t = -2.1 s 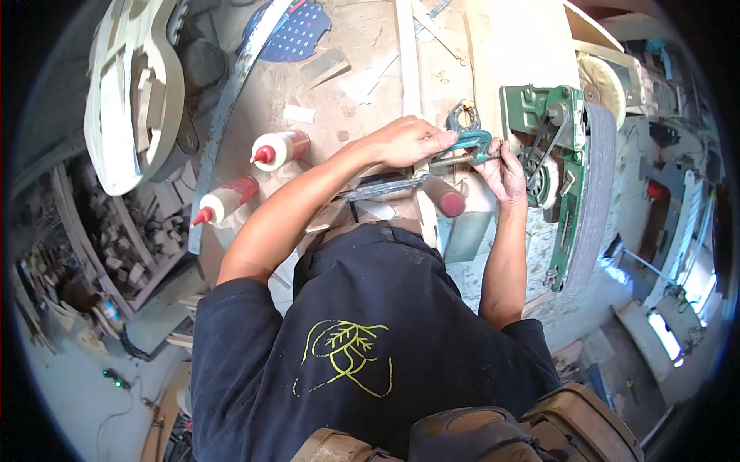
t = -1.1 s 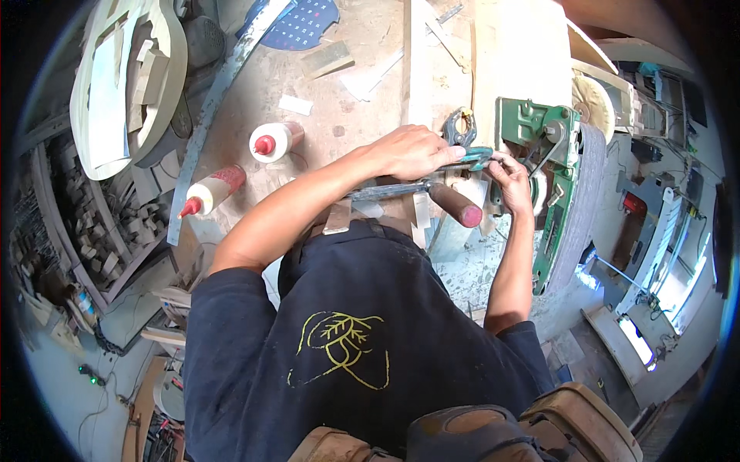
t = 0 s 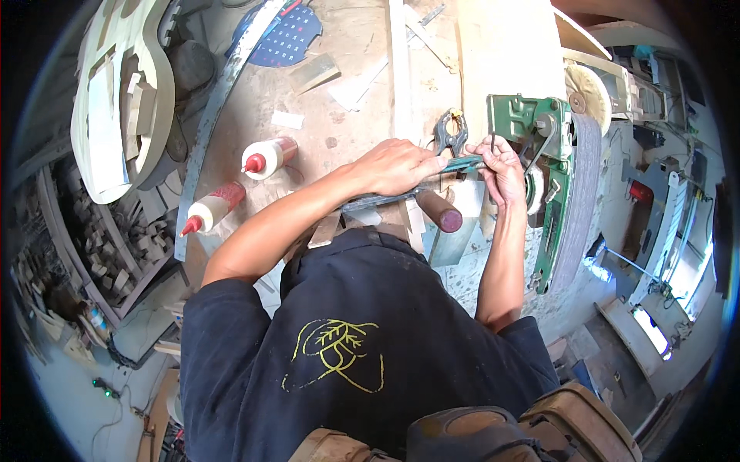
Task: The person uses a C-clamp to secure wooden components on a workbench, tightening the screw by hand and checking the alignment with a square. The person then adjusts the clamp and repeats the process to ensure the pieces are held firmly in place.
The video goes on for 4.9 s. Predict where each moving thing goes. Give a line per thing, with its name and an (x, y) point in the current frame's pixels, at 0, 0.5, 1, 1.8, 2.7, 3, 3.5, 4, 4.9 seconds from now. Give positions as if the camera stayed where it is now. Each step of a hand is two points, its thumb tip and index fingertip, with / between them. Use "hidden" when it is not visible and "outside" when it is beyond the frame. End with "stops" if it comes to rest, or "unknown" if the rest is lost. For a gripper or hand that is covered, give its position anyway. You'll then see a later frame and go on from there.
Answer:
teal C-clamp: (459, 164) (437, 154) (435, 153) (430, 147) (438, 144) (449, 144) (443, 144) stops
left hand: (445, 161)/(428, 170) (419, 151)/(398, 165) (414, 150)/(392, 170) (420, 159)/(396, 165) (428, 153)/(414, 153) (440, 151)/(418, 151) (431, 151)/(409, 151) (423, 154)/(403, 155) (423, 153)/(402, 154)
right hand: (488, 147)/(484, 138) (478, 127)/(469, 123) (472, 159)/(470, 130) (463, 158)/(472, 181) (484, 156)/(487, 172) (491, 177)/(488, 157) (494, 176)/(485, 155) (493, 163)/(481, 163) (483, 134)/(482, 168)

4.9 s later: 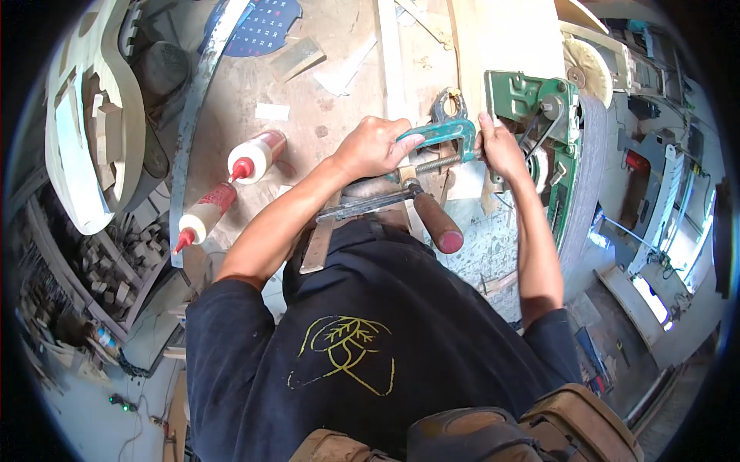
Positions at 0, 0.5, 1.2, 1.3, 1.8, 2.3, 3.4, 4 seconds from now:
left hand: (421, 140)/(398, 142) (414, 140)/(395, 144) (398, 127)/(390, 142) (404, 139)/(389, 149) (419, 134)/(402, 138) (424, 139)/(405, 143) (413, 141)/(399, 146) (408, 144)/(391, 149)
right hand: (483, 114)/(482, 149) (470, 119)/(474, 141) (473, 130)/(462, 147) (474, 132)/(464, 152) (481, 130)/(479, 154) (481, 139)/(473, 150) (508, 151)/(481, 141) (487, 146)/(473, 171)

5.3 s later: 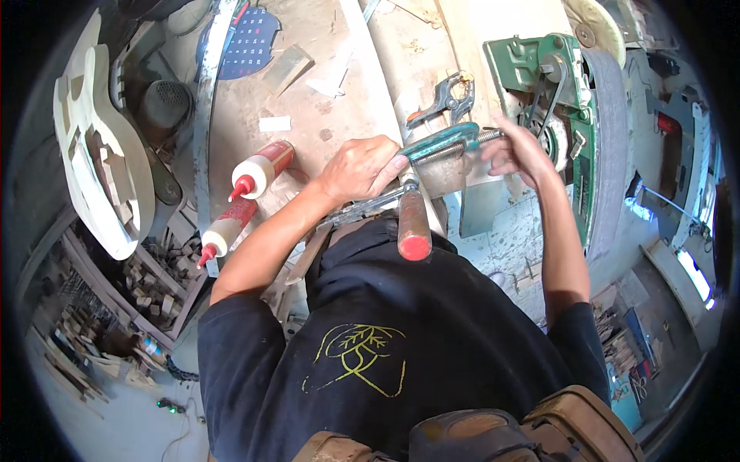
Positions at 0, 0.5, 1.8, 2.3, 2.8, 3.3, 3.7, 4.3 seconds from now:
teal C-clamp: (439, 142) (445, 150) (459, 141) (448, 139) (449, 137) (444, 137) (442, 139) (439, 132)
left hand: (403, 163)/(387, 163) (404, 178)/(388, 173) (460, 124)/(443, 161) (448, 122)/(426, 159) (450, 124)/(429, 158) (444, 119)/(421, 160) (431, 121)/(414, 162) (439, 114)/(416, 155)
right hand: (495, 121)/(485, 139) (495, 132)/(491, 133) (494, 125)/(490, 128) (468, 89)/(466, 120) (475, 140)/(468, 105) (472, 140)/(483, 153) (523, 124)/(496, 113) (490, 101)/(482, 116)

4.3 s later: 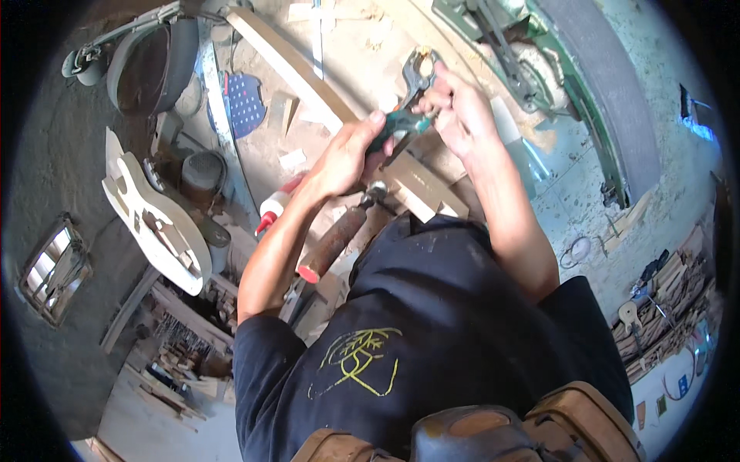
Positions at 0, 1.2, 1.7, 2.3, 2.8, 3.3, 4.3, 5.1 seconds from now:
teal C-clamp: (397, 124) (397, 130) (406, 121) (441, 115) (422, 140) (409, 111) (354, 25) (261, 4)
bar clamp with red wooden handle: (356, 213) (356, 213) (356, 213) (356, 213) (356, 213) (356, 213) (306, 225) (187, 236)
long wooden guitar neck blank: (331, 109) (331, 109) (331, 109) (331, 109) (331, 109) (331, 109) (397, 147) (343, 131)
left hand: (378, 110)/(384, 154) (378, 117)/(382, 160) (388, 113)/(392, 150) (402, 98)/(420, 135) (414, 99)/(423, 135) (371, 155)/(377, 130) (273, 232)/(314, 210) (141, 241)/(195, 219)
right hand: (441, 67)/(438, 86) (410, 81)/(439, 105) (399, 68)/(438, 100) (462, 65)/(458, 75) (462, 69)/(451, 68) (452, 63)/(451, 66) (430, 19)/(429, 23) outside

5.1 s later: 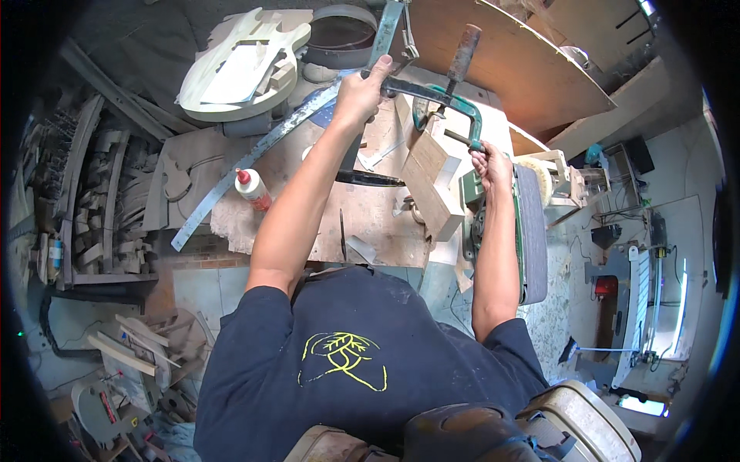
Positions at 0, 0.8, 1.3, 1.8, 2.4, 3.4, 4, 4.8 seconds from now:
teal C-clamp: (453, 103) (441, 81) (434, 118) (418, 197) (397, 250) (397, 284) (409, 284) (411, 263)
bar clamp with red wooden handle: (410, 90) (387, 67) (372, 133) (347, 236) (347, 273) (346, 289) (357, 284) (366, 271)
long wooden guitar neck blank: (425, 162) (415, 142) (411, 182) (398, 221) (388, 223) (385, 225) (388, 220) (393, 221)
left hand: (388, 58)/(380, 92) (358, 41)/(350, 72) (338, 116)/(341, 138) (322, 228)/(326, 238) (323, 258)/(321, 262) (325, 267)/(323, 269) (338, 267)/(332, 269) (342, 264)/(340, 269)
right hand: (484, 142)/(477, 142) (479, 118)/(473, 120) (480, 144)/(474, 145) (460, 210)/(455, 205) (444, 252)/(443, 240) (443, 264)/(442, 264) (448, 262)/(442, 263) (450, 255)/(444, 239)

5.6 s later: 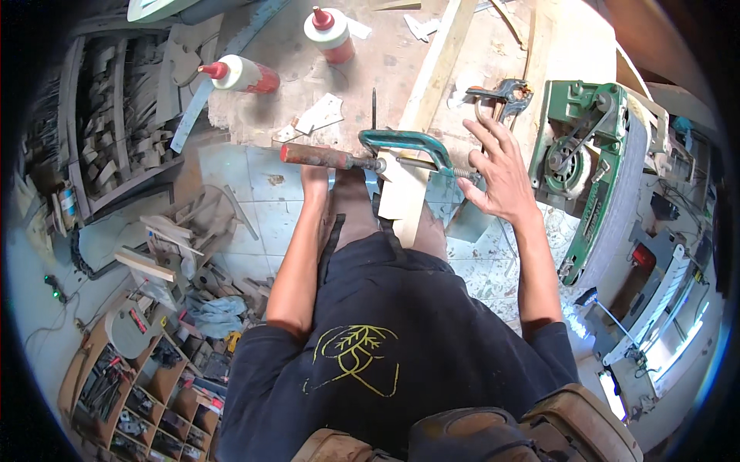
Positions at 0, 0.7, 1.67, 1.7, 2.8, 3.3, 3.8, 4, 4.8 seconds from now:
teal C-clamp: (409, 141) (412, 140) (419, 142) (423, 143) (446, 143) (466, 140) (459, 143) (458, 151) (476, 197)
bar clamp with red wooden handle: (345, 163) (303, 151) (310, 155) (312, 155) (379, 171) (394, 171) (387, 170) (384, 182) (406, 217)
long wooden guitar neck blank: (421, 110) (428, 111) (424, 112) (428, 111) (436, 101) (442, 102) (445, 112) (444, 118) (454, 137)
left hand: (323, 149)/(327, 149) (394, 141)/(384, 133) (406, 146)/(402, 138) (408, 145)/(405, 137) (428, 145)/(418, 137) (448, 147)/(433, 136) (326, 144)/(336, 132) (301, 162)/(301, 160) (387, 198)/(385, 206)
right hand: (467, 180)/(481, 164) (445, 174)/(467, 167) (456, 157)/(455, 166) (458, 157)/(457, 166) (486, 169)/(493, 157) (494, 167)/(496, 162) (510, 178)/(513, 174) (513, 180)/(515, 175) (520, 195)/(522, 187)

